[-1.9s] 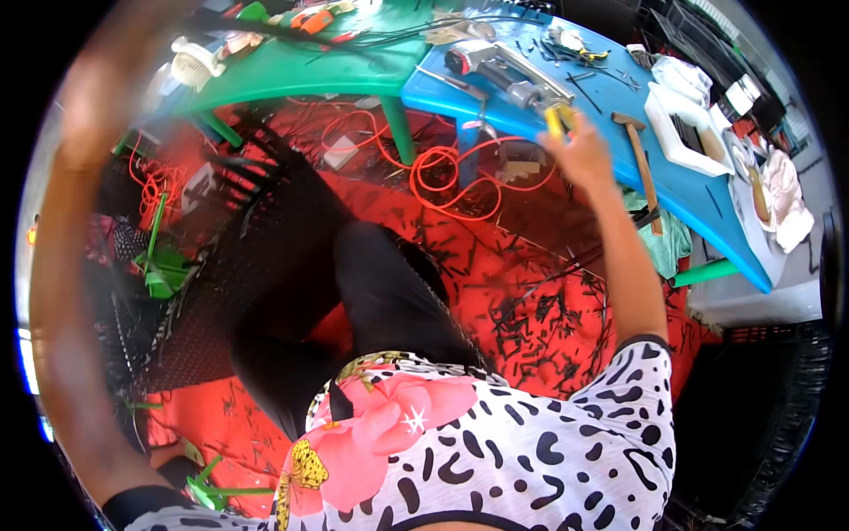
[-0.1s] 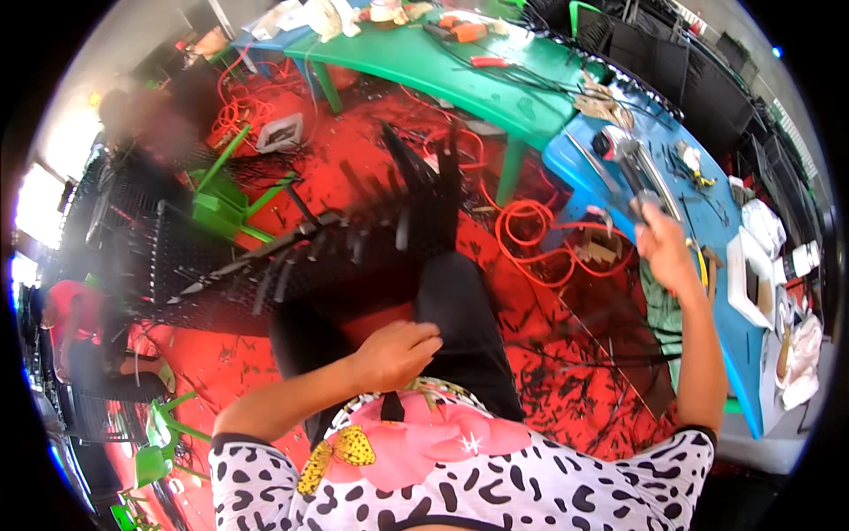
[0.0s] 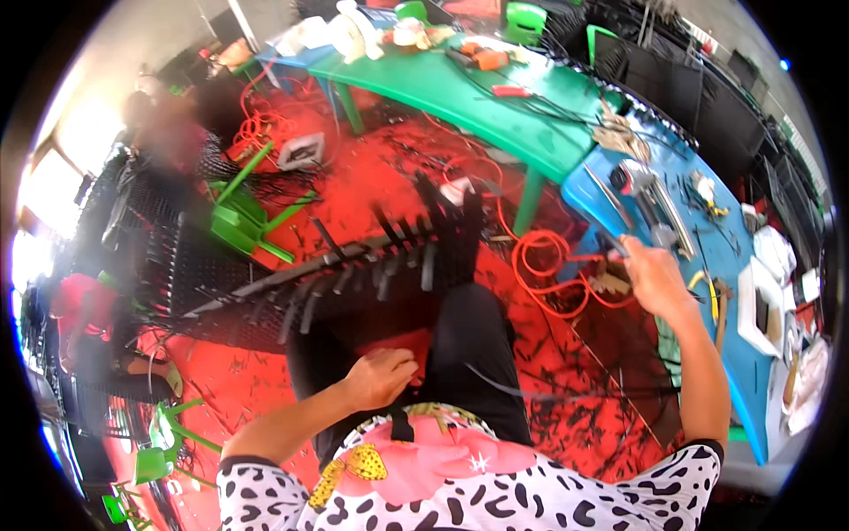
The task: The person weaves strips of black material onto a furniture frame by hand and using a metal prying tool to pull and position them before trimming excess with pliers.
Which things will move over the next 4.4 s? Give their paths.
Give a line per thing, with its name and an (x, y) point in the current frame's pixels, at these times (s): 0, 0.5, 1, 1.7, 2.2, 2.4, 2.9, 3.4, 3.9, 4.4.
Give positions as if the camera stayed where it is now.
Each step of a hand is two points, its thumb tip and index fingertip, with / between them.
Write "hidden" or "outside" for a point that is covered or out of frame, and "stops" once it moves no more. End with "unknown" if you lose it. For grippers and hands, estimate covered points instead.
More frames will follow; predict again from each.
black woven furniture frame: (318, 279) (318, 279) (318, 279) (333, 288) (311, 303) (355, 315) (361, 306) (355, 309) (380, 306) (376, 314)
left hand: (411, 381)/(417, 369) (265, 397)/(260, 388) (291, 423)/(293, 422) (284, 363)/(284, 359) (446, 296)/(459, 279) (436, 233)/(436, 194) (441, 263)/(427, 244) (488, 368)/(498, 363) (459, 228)/(448, 221) (459, 259)/(461, 247)
right hand: (629, 257)/(621, 237) (603, 1)/outside (528, 206)/(519, 191) (451, 225)/(457, 195) (419, 249)/(431, 225) (435, 254)/(437, 216) (468, 206)/(463, 215) (499, 201)/(493, 211) (487, 168)/(478, 185) (506, 223)/(498, 236)

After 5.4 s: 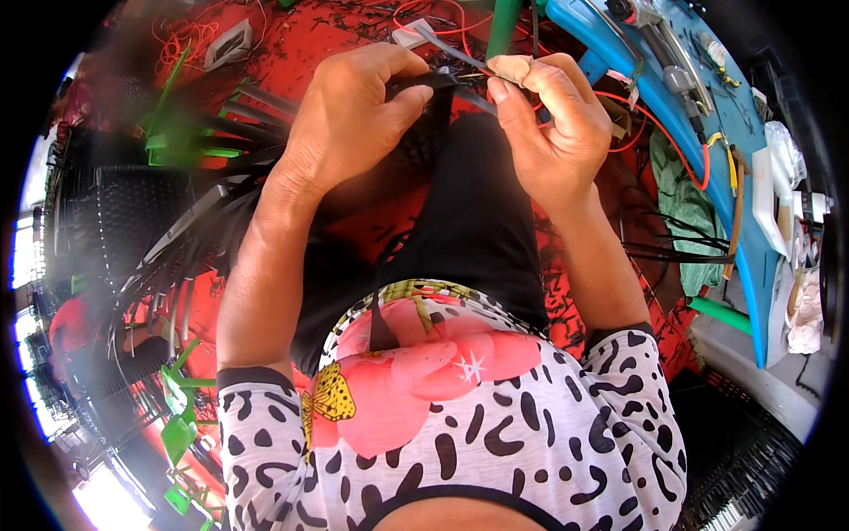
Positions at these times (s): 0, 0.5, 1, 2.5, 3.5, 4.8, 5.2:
black woven furniture frame: (259, 199) (251, 193) (237, 194) (249, 205) (253, 206) (333, 151) (333, 135)
left hand: (416, 85)/(418, 64) (417, 83)/(416, 62) (424, 83)/(416, 68) (431, 81)/(423, 65) (432, 79)/(426, 64) (378, 21)/(384, 16) outside
right hand: (491, 77)/(498, 60) (519, 78)/(515, 67) (516, 83)/(514, 76) (475, 95)/(484, 95) (474, 36)/(472, 29) (421, 39)/(401, 28) (419, 13)/(403, 8)

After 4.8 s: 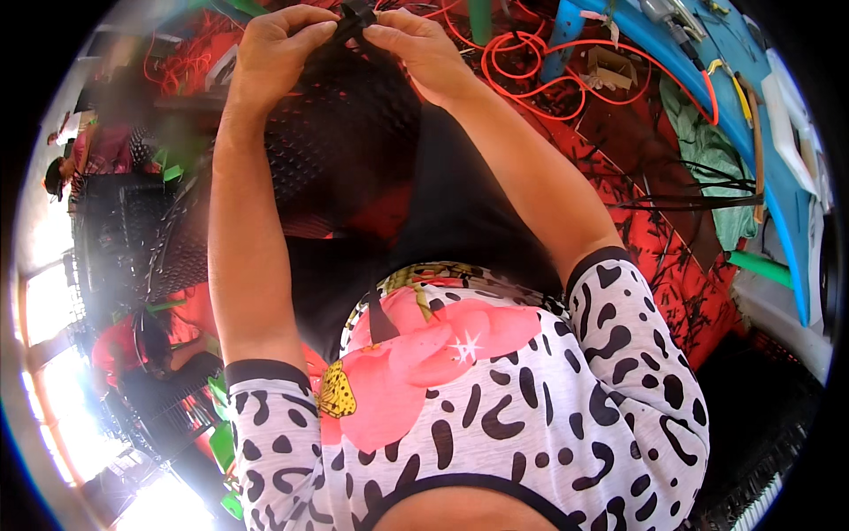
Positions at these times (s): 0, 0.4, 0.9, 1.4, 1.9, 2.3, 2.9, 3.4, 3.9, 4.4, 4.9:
black woven furniture frame: (312, 153) (312, 137) (298, 121) (300, 125) (303, 139) (305, 158) (310, 158) (302, 169) (295, 179) (296, 173) (295, 164)
left hand: (322, 24)/(329, 18) (326, 3)/outside outside outside (340, 14)/(340, 8) (347, 37)/(347, 19) (350, 49)/(345, 29) (340, 61)/(338, 30) (349, 64)/(347, 38) (354, 39)/(349, 56) (361, 45)/(357, 63)
right hand: (367, 29)/(347, 24) (360, 6)/(347, 5) outside outside outside outside outside (375, 23)/(344, 32) (383, 28)/(359, 29) (372, 33)/(362, 40) (379, 33)/(362, 46)

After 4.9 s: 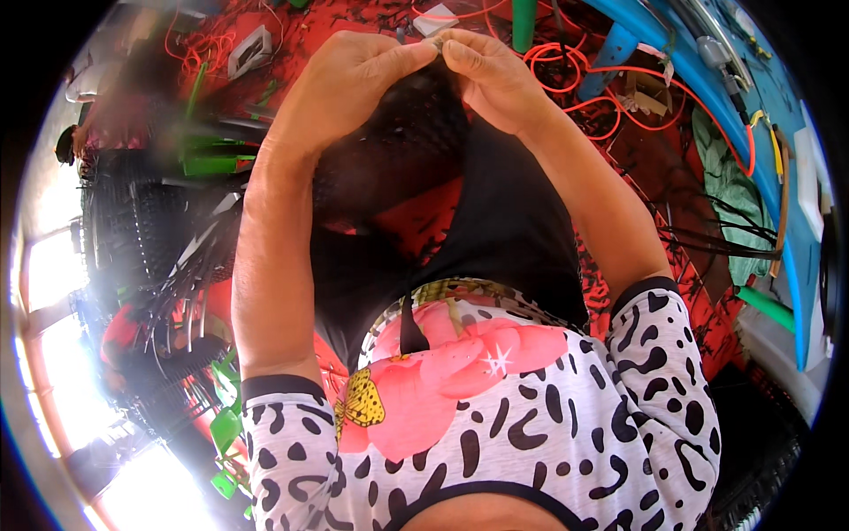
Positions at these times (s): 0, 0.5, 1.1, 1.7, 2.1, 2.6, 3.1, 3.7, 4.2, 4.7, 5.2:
black woven furniture frame: (338, 173) (342, 164) (334, 179) (354, 185) (371, 161) (358, 162) (253, 196) (263, 198) (265, 194) (265, 199) (333, 179)
metal prying tool: hidden hidden hidden outside outside outside (619, 29) (472, 160) (466, 151) (450, 132) (447, 117)
left hand: (425, 53)/(414, 69) (412, 53)/(402, 74) (391, 81)/(398, 48) (387, 70)/(378, 72) (376, 72)/(375, 65) (374, 83)/(375, 76) (393, 74)/(392, 53) (397, 70)/(400, 47) (395, 66)/(403, 41) (416, 38)/(393, 52) (425, 39)/(396, 63)
right hand: (444, 41)/(420, 51) (466, 21)/(424, 35) (464, 66)/(445, 48) (594, 103)/(593, 92) (773, 133)/(773, 128) (645, 7)/(648, 1) (632, 36)/(616, 25) (495, 178)/(457, 166) (485, 170)/(449, 162) (457, 177)/(471, 130) (451, 183)/(467, 127)

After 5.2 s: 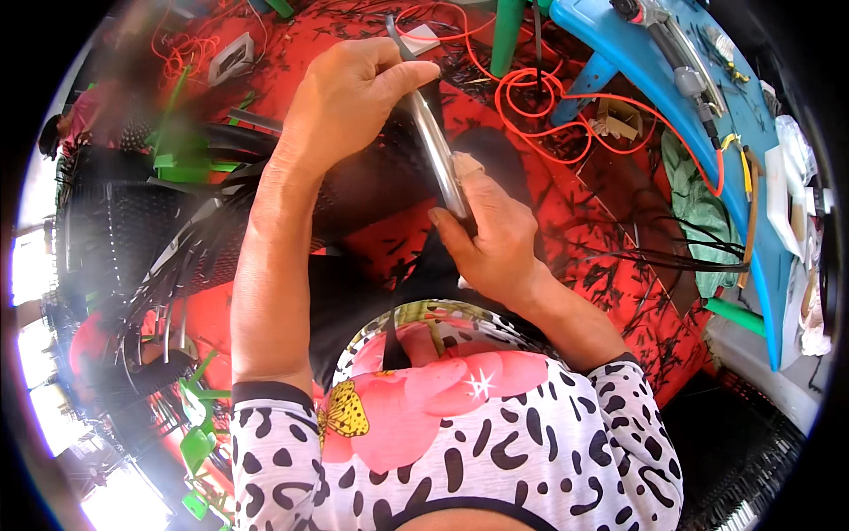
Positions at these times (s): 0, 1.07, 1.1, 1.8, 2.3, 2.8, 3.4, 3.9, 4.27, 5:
black woven furniture frame: (318, 199) (311, 210) (310, 210) (328, 205) (244, 210) (231, 222) (223, 223) (225, 226) (226, 228) (230, 222)
metal prying tool: (435, 143) (433, 160) (432, 161) (457, 188) (491, 74) (433, 60) (403, 63) stops
left hand: (420, 64)/(388, 86) (388, 76)/(412, 47) (386, 76)/(413, 45) (383, 73)/(414, 32) (383, 78)/(389, 25) (388, 91)/(373, 22) (373, 99)/(356, 43) (365, 116)/(360, 77) (366, 116)/(347, 111) (378, 85)/(371, 83)
right hand: (434, 207)/(453, 154) (452, 226)/(462, 169) (452, 228)/(462, 172) (470, 242)/(478, 194) (456, 77)/(456, 75) (414, 79)/(419, 81) (400, 89)/(409, 90) (404, 94)/(416, 93) stops

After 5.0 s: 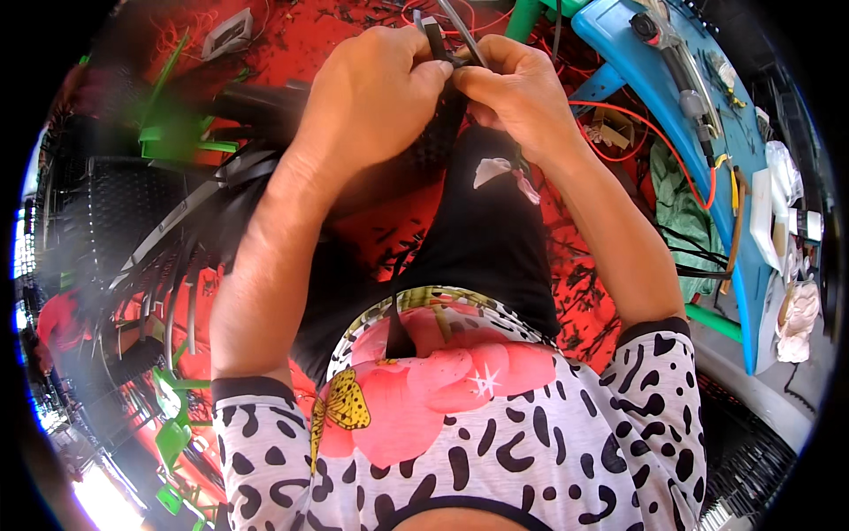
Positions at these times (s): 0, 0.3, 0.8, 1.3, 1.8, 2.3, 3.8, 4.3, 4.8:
black woven furniture frame: (245, 186) (324, 172) (326, 166) (339, 164) (352, 160) (342, 165) (257, 262) (286, 283) (292, 281)
metal prying tool: (472, 50) (475, 59) (462, 57) (500, 88) (521, 83) (498, 69) (497, 79) (484, 121) (477, 130)
left hand: (434, 62)/(420, 60) (453, 69)/(446, 78) (443, 68)/(442, 65) (449, 72)/(439, 60) (444, 79)/(450, 43) (437, 82)/(443, 39) (447, 153)/(439, 144) (458, 196)/(444, 179) (448, 194)/(436, 181)
right hand: (454, 75)/(463, 79) (454, 82)/(464, 84) (448, 89)/(458, 83) (455, 109)/(456, 81) (489, 81)/(479, 75) (468, 77)/(455, 70) (458, 81)/(455, 86) (453, 131)/(456, 131) (447, 144)/(446, 139)

